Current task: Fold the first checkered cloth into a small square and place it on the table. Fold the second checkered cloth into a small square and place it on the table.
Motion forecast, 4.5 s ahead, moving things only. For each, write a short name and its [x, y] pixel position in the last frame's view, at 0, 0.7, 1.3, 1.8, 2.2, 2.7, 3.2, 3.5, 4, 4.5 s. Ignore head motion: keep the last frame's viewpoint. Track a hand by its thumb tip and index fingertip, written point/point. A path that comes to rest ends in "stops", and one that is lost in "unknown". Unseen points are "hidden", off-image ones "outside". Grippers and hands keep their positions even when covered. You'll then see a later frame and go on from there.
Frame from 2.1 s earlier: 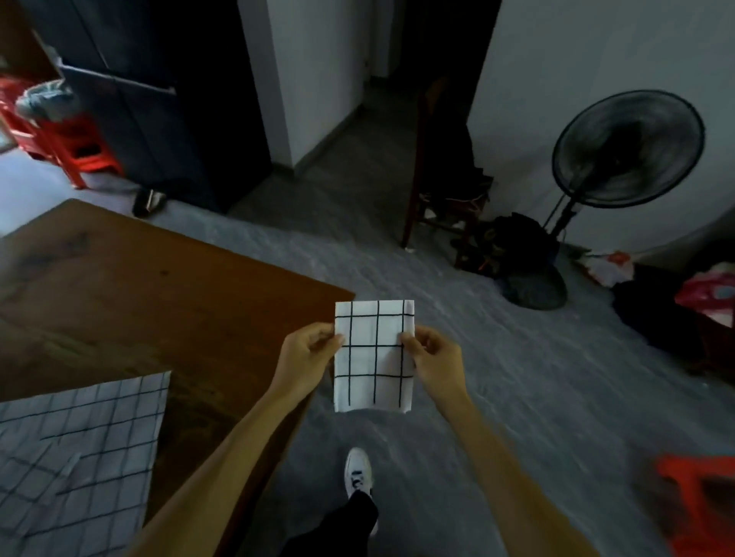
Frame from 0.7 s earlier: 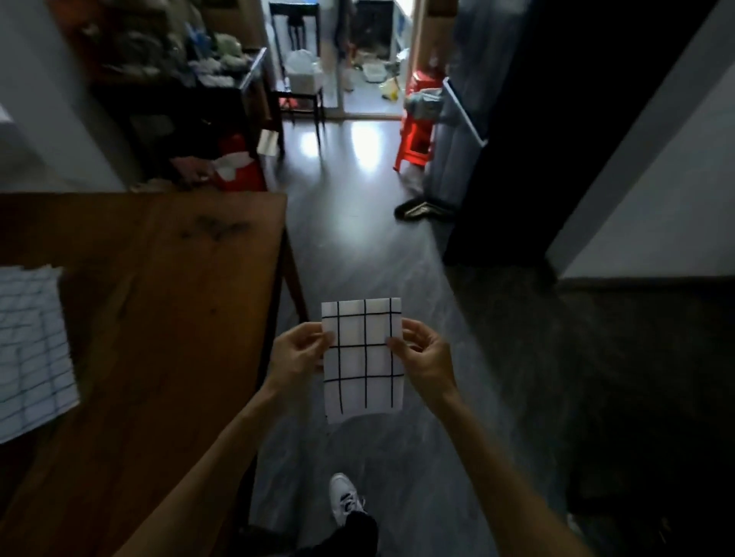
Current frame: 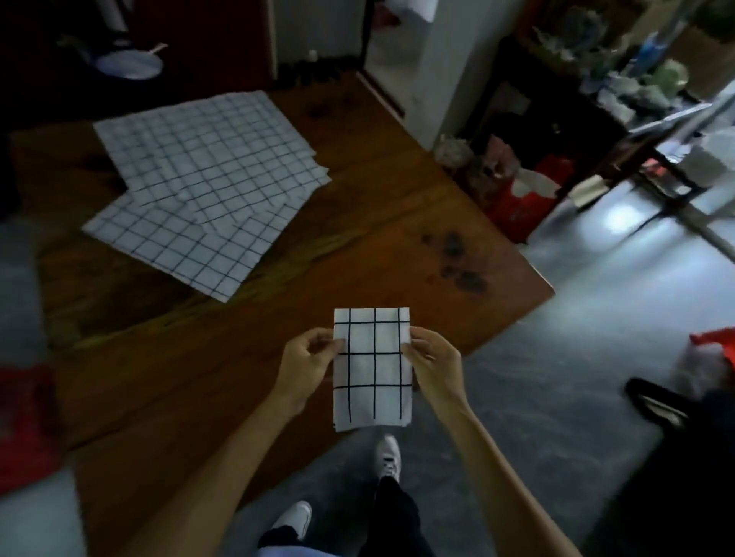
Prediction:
small folded white checkered cloth: [372, 368] [384, 315] stops
left hand: [345, 341]/[345, 338] [361, 301]/[351, 298] [287, 314]/[289, 312] outside outside outside outside outside outside/[9, 12] [114, 30]/[125, 40]
right hand: [401, 347]/[399, 331] [401, 282]/[399, 271] [337, 283]/[326, 278] outside outside outside outside outside [38, 26]/[46, 27] [112, 66]/[127, 69]

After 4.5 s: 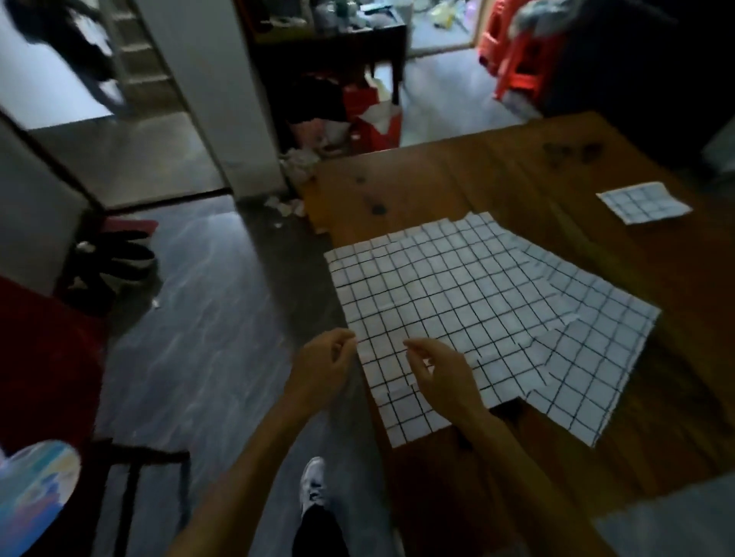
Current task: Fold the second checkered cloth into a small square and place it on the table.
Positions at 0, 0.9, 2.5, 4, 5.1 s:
white checkered cloth: [450, 301] [432, 292] [478, 223] [476, 299] [451, 312]
left hand: [352, 339]/[357, 334] [340, 340]/[354, 338] [409, 124]/[431, 114] [454, 259]/[463, 260] [433, 301]/[446, 301]
right hand: [408, 354]/[402, 342] [360, 353]/[372, 346] [545, 237]/[556, 231] [511, 331]/[510, 332] [499, 303]/[513, 295]

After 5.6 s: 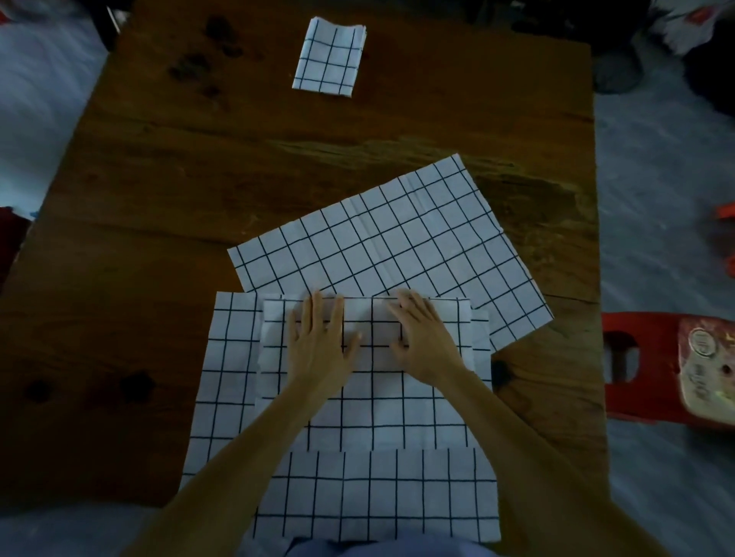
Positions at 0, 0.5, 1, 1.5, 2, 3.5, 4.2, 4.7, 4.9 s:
white checkered cloth: [367, 373] [367, 373] [367, 373] [367, 373] [367, 373] [367, 373] [363, 350] [375, 393] [366, 446]
left hand: [359, 332]/[337, 294] [346, 330]/[331, 292] [325, 322]/[304, 288] [330, 323]/[313, 289] [344, 329]/[324, 294] [343, 315]/[332, 289] [361, 289]/[359, 293] [344, 287]/[341, 232] [341, 343]/[341, 292]
right hand: [394, 332]/[390, 295] [360, 324]/[364, 291] [400, 317]/[406, 286] [395, 321]/[397, 288] [366, 322]/[373, 293] [384, 316]/[393, 285] [373, 294]/[375, 296] [383, 292]/[384, 294] [377, 315]/[383, 322]

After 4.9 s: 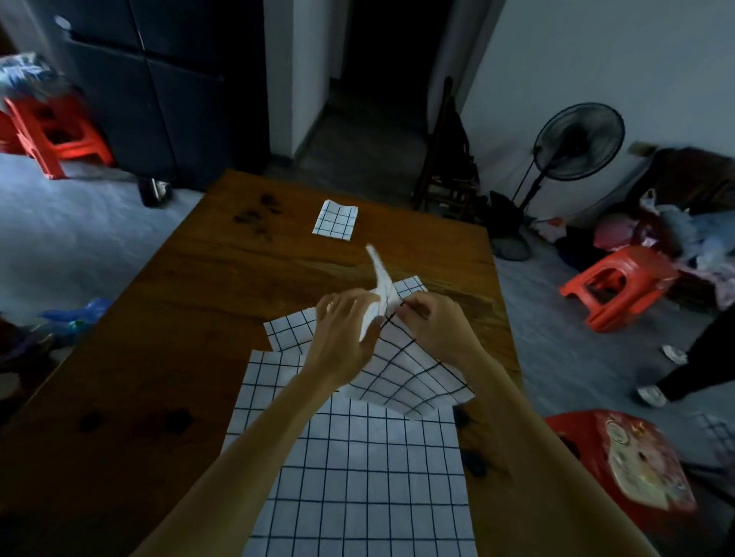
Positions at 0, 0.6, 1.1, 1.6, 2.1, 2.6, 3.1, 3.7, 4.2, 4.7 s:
white checkered cloth: [396, 354] [406, 355] [420, 348] [407, 358] [397, 363] [398, 345] [412, 352] [431, 395] [399, 446] [397, 445]
left hand: [381, 315]/[376, 301] [400, 312]/[400, 310] [394, 321]/[393, 313] [360, 338]/[360, 329] [374, 331]/[363, 336] [360, 321]/[359, 329] [354, 338]/[358, 336] [430, 359]/[407, 327] [371, 403]/[360, 410] [373, 445]/[368, 401]
right hand: [396, 304]/[397, 313] [413, 292]/[409, 289] [416, 299]/[411, 299] [422, 308]/[424, 283] [375, 328]/[373, 328] [406, 327]/[405, 322] [427, 315]/[414, 315] [416, 342]/[431, 363] [407, 402]/[431, 404] [390, 436]/[384, 400]

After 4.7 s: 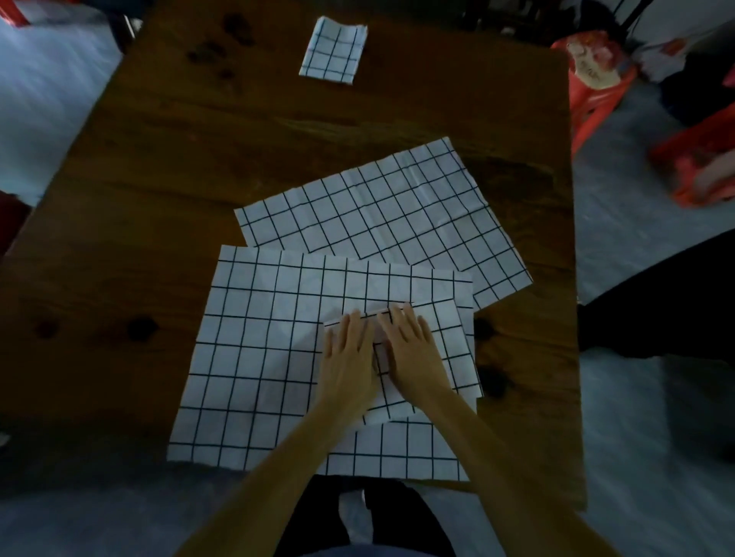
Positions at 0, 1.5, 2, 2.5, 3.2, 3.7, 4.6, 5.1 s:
white checkered cloth: [396, 362] [403, 361] [407, 358] [412, 326] [410, 294] [400, 298] [445, 257] [426, 267]
left hand: [367, 360]/[363, 311] [396, 325]/[391, 302] [386, 315]/[399, 309] [372, 255]/[399, 259] [407, 228]/[414, 213] [417, 240]/[422, 229] [413, 229]/[397, 190] [400, 208]/[383, 192]
right hand: [390, 350]/[385, 308] [433, 324]/[455, 294] [443, 320]/[451, 326] [406, 350]/[403, 331] [414, 238]/[406, 232] [443, 276]/[439, 258] [484, 233]/[471, 252] [470, 218]/[464, 249]

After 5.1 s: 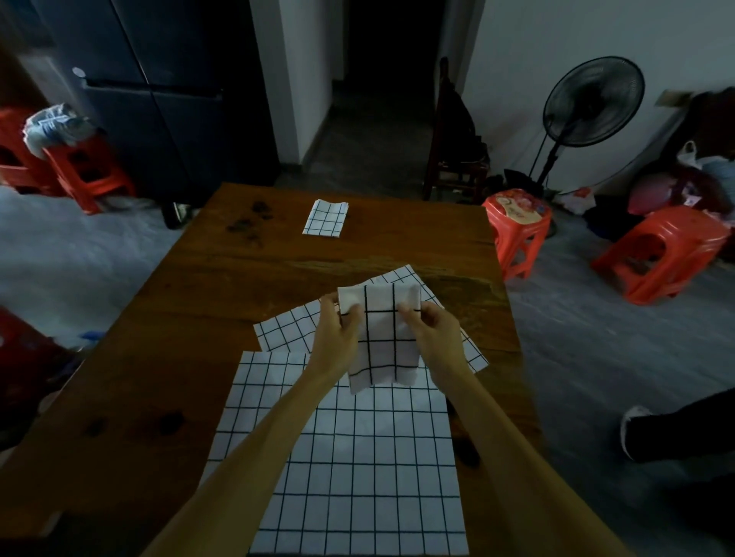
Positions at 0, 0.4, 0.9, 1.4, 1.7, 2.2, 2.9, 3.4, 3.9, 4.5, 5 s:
white checkered cloth: [380, 335] [380, 331] [395, 357] [378, 354] [375, 346] [377, 343] [406, 393] [600, 481] [681, 430] [585, 260] [531, 198]
left hand: [360, 301]/[351, 295] [355, 302]/[354, 301] [391, 310]/[393, 313] [372, 309]/[377, 308] [368, 298]/[373, 295] [386, 311]/[388, 298] [381, 367]/[381, 364] [572, 452]/[562, 438] [652, 401]/[645, 389] [557, 254]/[554, 247] [513, 197]/[497, 193]
right hand: [400, 304]/[401, 322] [411, 305]/[403, 316] [388, 314]/[388, 324] [414, 337]/[414, 347] [405, 324]/[402, 335] [386, 325]/[394, 342] [440, 384]/[434, 382] [638, 464]/[630, 454] [711, 407]/[711, 405] [599, 240]/[593, 242] [533, 178]/[529, 181]

